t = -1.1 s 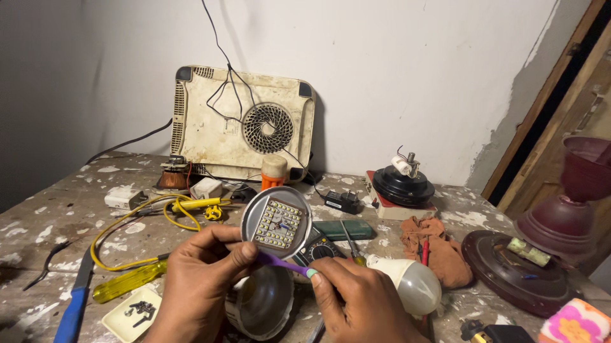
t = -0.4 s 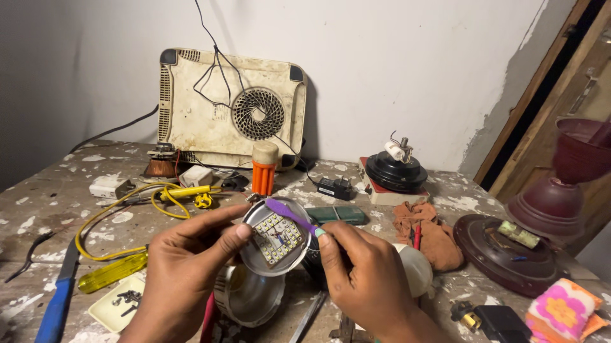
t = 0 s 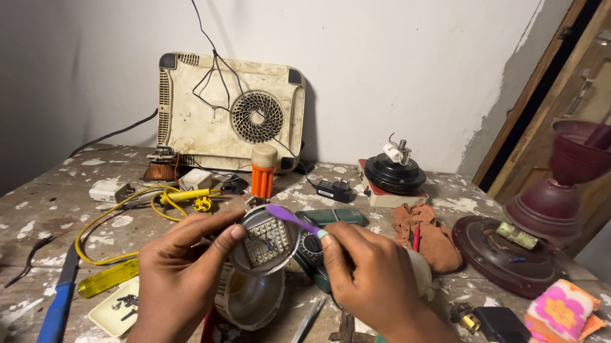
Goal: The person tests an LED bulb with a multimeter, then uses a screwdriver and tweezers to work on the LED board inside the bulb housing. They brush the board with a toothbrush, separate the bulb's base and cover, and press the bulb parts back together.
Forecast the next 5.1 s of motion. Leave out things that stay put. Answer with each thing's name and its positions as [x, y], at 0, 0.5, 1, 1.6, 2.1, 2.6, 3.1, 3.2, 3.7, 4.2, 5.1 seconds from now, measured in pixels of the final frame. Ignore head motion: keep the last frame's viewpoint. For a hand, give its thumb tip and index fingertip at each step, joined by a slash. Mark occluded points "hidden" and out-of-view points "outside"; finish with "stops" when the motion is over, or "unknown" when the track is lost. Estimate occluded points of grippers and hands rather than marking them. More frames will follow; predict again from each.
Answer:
round metal plate with LED board: [265, 241] [268, 248] [277, 258] [278, 259] [276, 258] [240, 227] [258, 241] [269, 248] [278, 245] [258, 217] [262, 224]
purple toothbrush: [313, 230] [315, 230] [308, 235] [315, 230] [314, 232] [316, 234] [319, 231] [314, 233] [305, 238] [287, 263] [331, 233]
left hand: [240, 234]/[242, 214] [239, 233]/[244, 216] [246, 234]/[252, 220] [247, 235]/[253, 222] [244, 234]/[250, 221] [201, 213]/[205, 203] [225, 223]/[229, 212] [238, 228]/[243, 217] [244, 242]/[253, 216] [218, 221]/[221, 198] [224, 221]/[231, 202]
right hand: [326, 239]/[328, 233] [326, 236]/[328, 232] [321, 242]/[321, 232] [329, 237]/[331, 226] [329, 240]/[329, 229] [331, 244]/[330, 231] [330, 239]/[332, 229] [328, 242]/[329, 233] [316, 247]/[319, 236] [298, 271]/[307, 266] [333, 238]/[339, 219]

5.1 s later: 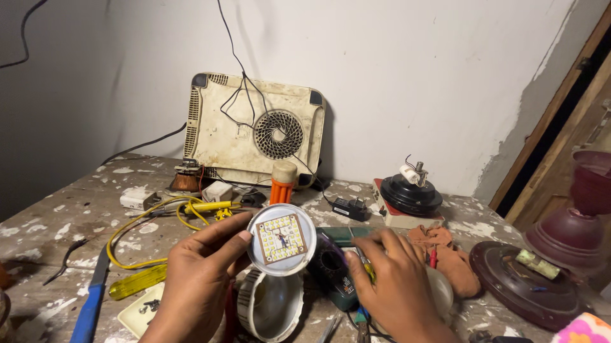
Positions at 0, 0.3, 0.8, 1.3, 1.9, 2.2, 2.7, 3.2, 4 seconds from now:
round metal plate with LED board: [282, 239] [305, 267] [308, 271] [337, 272] [313, 300] [344, 288] [314, 286] [308, 289] [308, 280]
white ribbed bulb housing: [270, 305] [270, 305] [270, 305] [271, 301] [281, 290] [277, 277] [282, 288] [282, 293] [278, 286]
left hand: [246, 234]/[253, 216] [269, 251]/[278, 231] [278, 261]/[286, 238] [275, 333]/[277, 238] [283, 339]/[278, 247] [283, 322]/[275, 239] [295, 340]/[290, 242] [299, 342]/[295, 244] [303, 337]/[290, 239]
right hand: [349, 257]/[355, 238] [303, 323]/[329, 223] [301, 316]/[325, 230] [332, 309]/[335, 225] [316, 340]/[307, 255] [381, 296]/[321, 253] [306, 329]/[325, 243] [299, 332]/[320, 248] [306, 317]/[315, 261]

